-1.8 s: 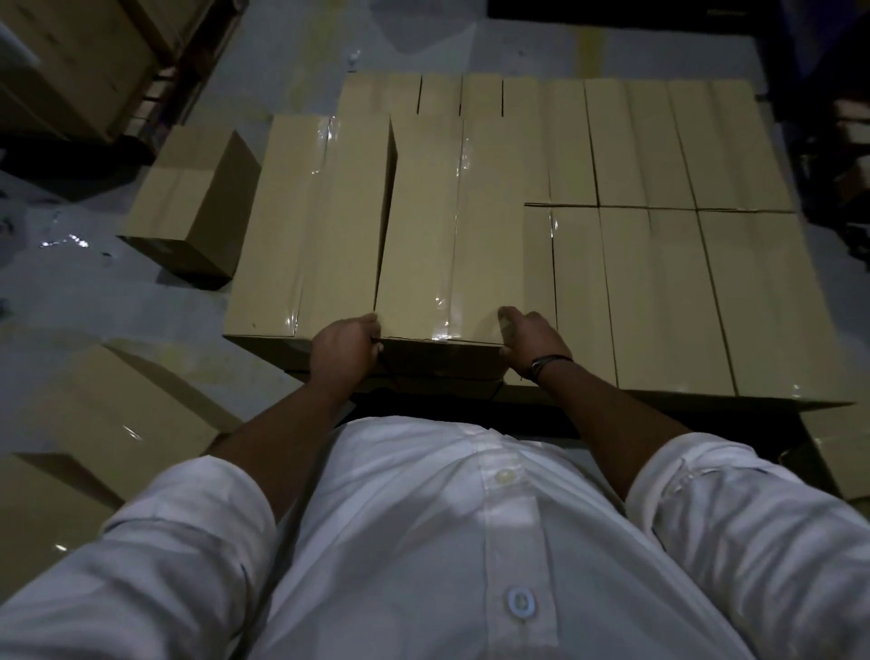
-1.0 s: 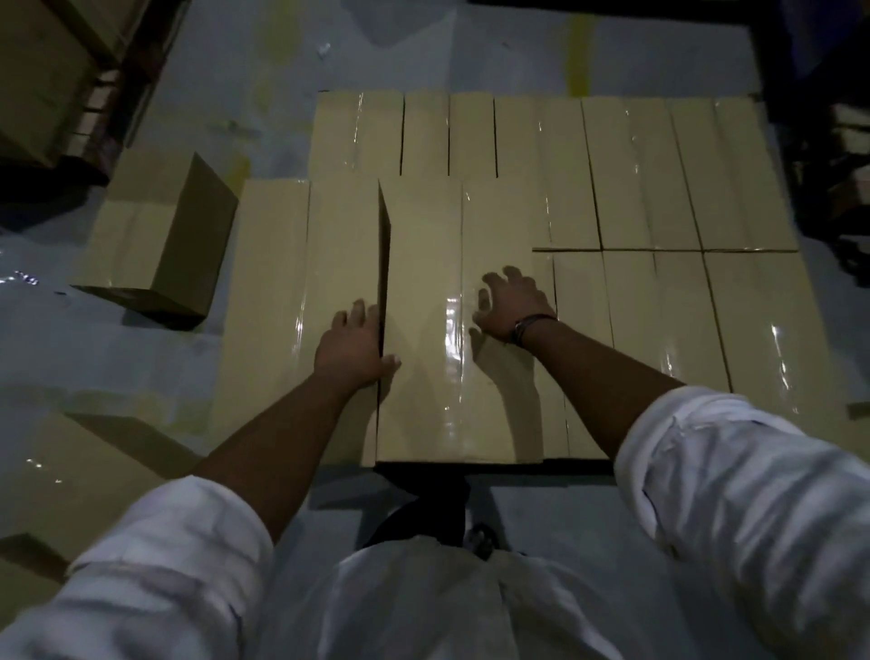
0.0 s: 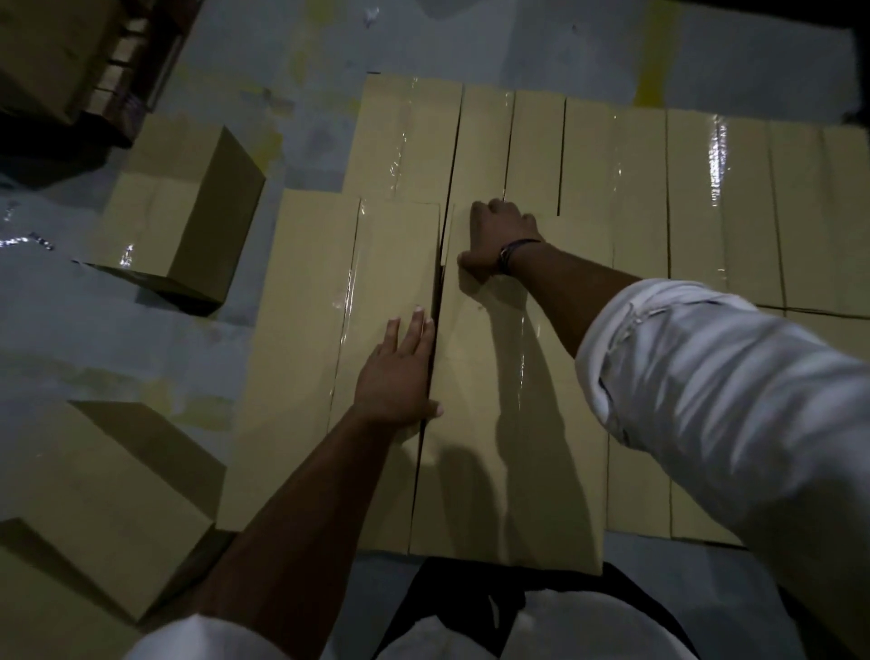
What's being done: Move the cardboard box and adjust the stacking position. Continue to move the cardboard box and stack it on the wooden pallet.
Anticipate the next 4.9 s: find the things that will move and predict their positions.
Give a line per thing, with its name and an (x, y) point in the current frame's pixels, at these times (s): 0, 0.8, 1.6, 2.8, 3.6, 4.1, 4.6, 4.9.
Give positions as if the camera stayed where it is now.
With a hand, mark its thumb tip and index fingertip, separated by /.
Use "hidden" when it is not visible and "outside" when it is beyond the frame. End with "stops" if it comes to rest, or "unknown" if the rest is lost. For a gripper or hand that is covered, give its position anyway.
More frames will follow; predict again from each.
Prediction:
taped brown cardboard box: (518, 378) (517, 379) (518, 386) (517, 406) (547, 422) stops
left hand: (444, 407)/(427, 316) (442, 399)/(426, 317) (442, 421)/(431, 345) (450, 494)/(435, 434) (664, 604)/(657, 535) outside outside outside
right hand: (461, 259)/(478, 215) (455, 256)/(467, 213) (468, 381)/(494, 329) (549, 516)/(574, 444) (722, 611)/(775, 548) outside outside outside

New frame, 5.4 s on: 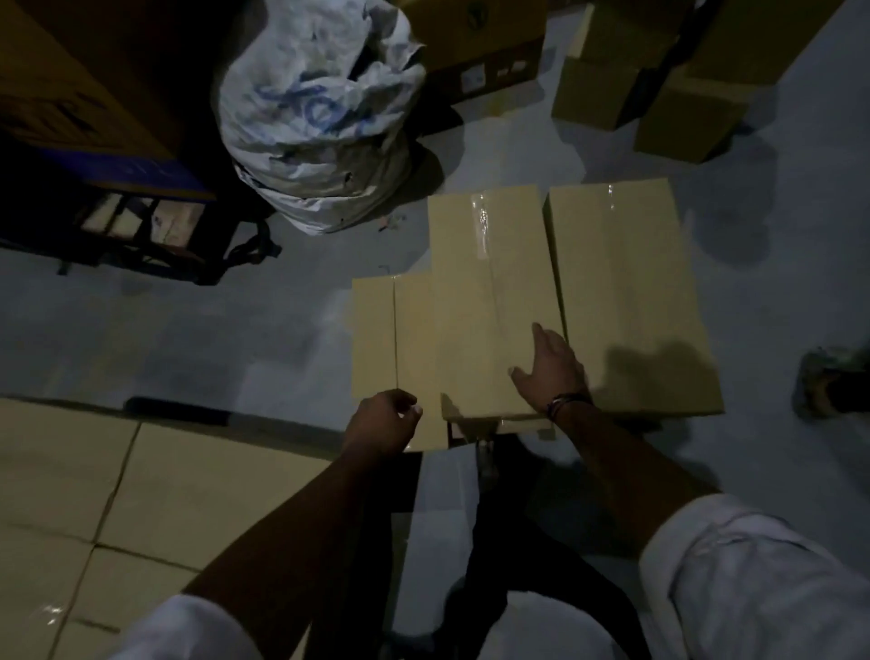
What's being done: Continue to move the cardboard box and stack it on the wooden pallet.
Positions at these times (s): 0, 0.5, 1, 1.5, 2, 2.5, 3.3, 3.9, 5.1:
taped brown cardboard box: (495, 299) (495, 299) (485, 304) (468, 320) (301, 429) outside outside outside outside
left hand: (420, 405)/(415, 400) (463, 327)/(446, 302) (455, 332)/(436, 287) (480, 344)/(413, 301) (313, 562)/(190, 502) outside outside outside outside
right hand: (512, 366)/(541, 322) (520, 295)/(541, 266) (511, 301)/(530, 269) (466, 321)/(491, 271) (268, 507)/(279, 419) outside outside outside outside

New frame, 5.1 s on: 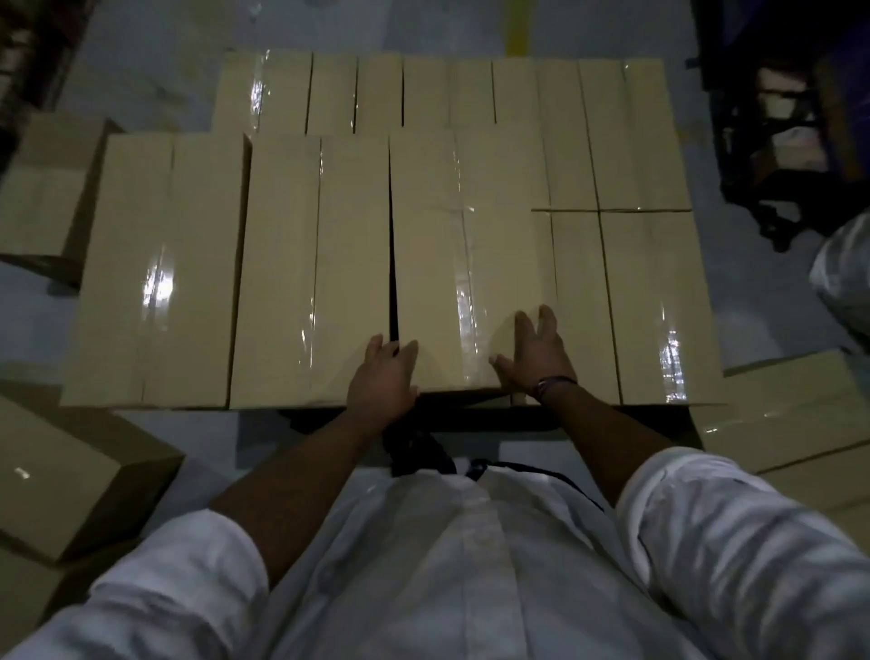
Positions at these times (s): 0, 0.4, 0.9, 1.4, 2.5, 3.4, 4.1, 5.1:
taped brown cardboard box: (466, 259) (459, 239) (459, 244) (451, 246) (453, 259) (463, 278) (462, 276) (424, 227)
left hand: (413, 392)/(410, 343) (404, 407)/(401, 384) (399, 411)/(395, 384) (388, 403)/(392, 389) (411, 376)/(396, 325) (405, 341)/(395, 280) (411, 344)/(396, 282) (700, 479)/(716, 419)
right hand: (492, 360)/(520, 316) (518, 389)/(536, 350) (524, 406)/(535, 365) (524, 406)/(531, 368) (504, 357)/(525, 323) (489, 309)/(522, 270) (484, 321)/(518, 279) (771, 527)/(823, 505)

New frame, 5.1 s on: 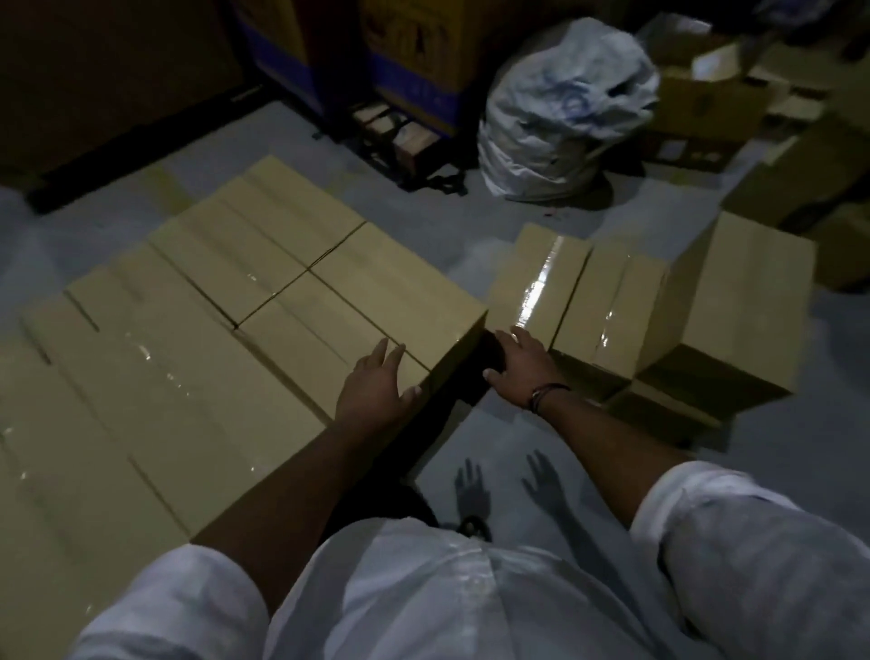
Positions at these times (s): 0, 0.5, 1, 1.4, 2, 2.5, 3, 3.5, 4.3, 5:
taped brown cardboard box: (741, 306) (741, 306) (741, 306) (741, 306) (736, 294) (710, 274) (521, 299) (397, 332) (346, 306) (311, 317)
left hand: (420, 387)/(400, 343) (502, 312)/(497, 279) (632, 285)/(626, 259) (712, 289)/(693, 272) (746, 282)/(723, 257) (739, 264)/(703, 228) (548, 308)/(489, 275) (414, 351)/(343, 329) (366, 319)/(305, 305) (325, 324)/(278, 326)
right hand: (485, 371)/(501, 330) (584, 322)/(608, 300) (687, 325)/(714, 316) (767, 318)/(789, 311) (761, 295)/(782, 286) (737, 256)/(757, 246) (542, 289)/(549, 265) (413, 338)/(411, 298) (360, 299)/(348, 268) (339, 305)/(325, 269)

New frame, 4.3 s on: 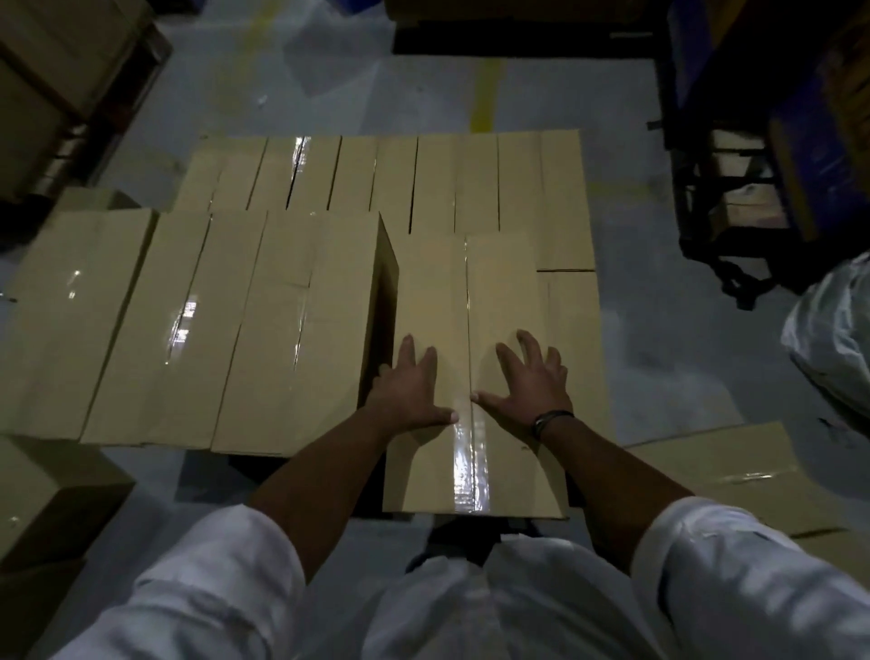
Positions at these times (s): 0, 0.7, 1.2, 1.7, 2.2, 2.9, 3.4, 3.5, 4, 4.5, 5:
taped brown cardboard box: (472, 367) (443, 342) (447, 332) stops
left hand: (458, 418)/(430, 346) (433, 373)/(404, 330) (405, 440)/(395, 390) (362, 483)/(362, 432) (356, 484)/(354, 429) (346, 478)/(350, 430) (349, 475)/(349, 429) (349, 475)/(350, 430) (354, 475)/(349, 431) (366, 446)/(356, 395) (372, 440)/(359, 372)
right hand: (473, 394)/(501, 347) (463, 366)/(488, 318) (470, 417)/(499, 360) (486, 482)/(507, 432) (479, 473)/(494, 436) (463, 492)/(476, 464) (479, 480)/(479, 470) (480, 480)/(481, 471) (478, 479)/(480, 466) (472, 441)/(499, 413) (483, 408)/(504, 386)

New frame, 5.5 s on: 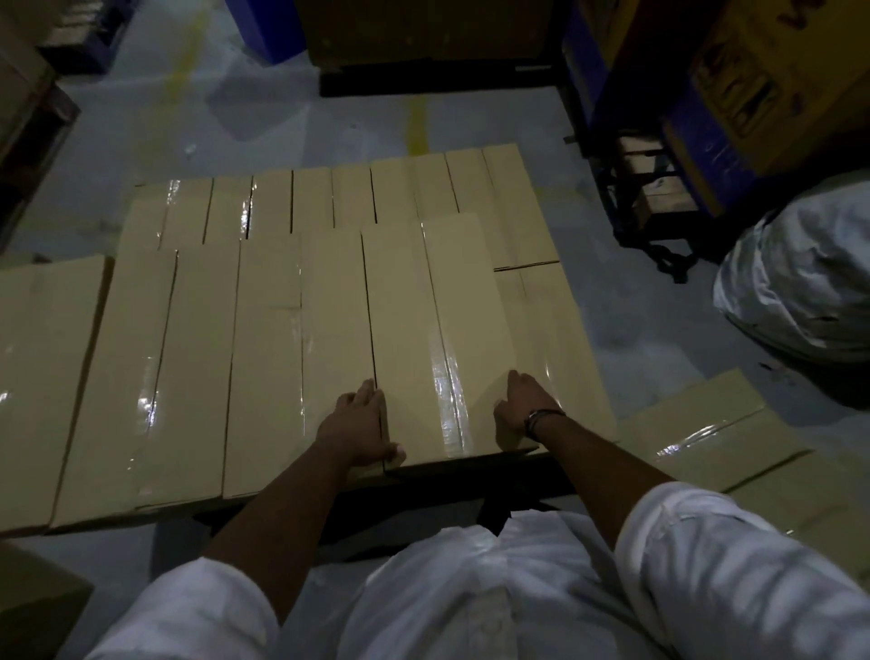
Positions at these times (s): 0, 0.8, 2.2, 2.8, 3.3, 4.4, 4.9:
taped brown cardboard box: (704, 435) (704, 435) (704, 435) (708, 436) (748, 436) (713, 356) (629, 306)
left hand: (404, 452)/(377, 385) (434, 471)/(389, 419) (714, 454)/(694, 430) (691, 435)/(680, 407) (738, 419)/(740, 404) (724, 390)/(685, 328) (642, 350)/(601, 293)
right hand: (496, 402)/(516, 373) (525, 470)/(539, 430) (754, 500)/(767, 500) (698, 456)/(724, 459) (745, 442)/(768, 449) (718, 353)/(736, 335) (635, 309)/(650, 284)

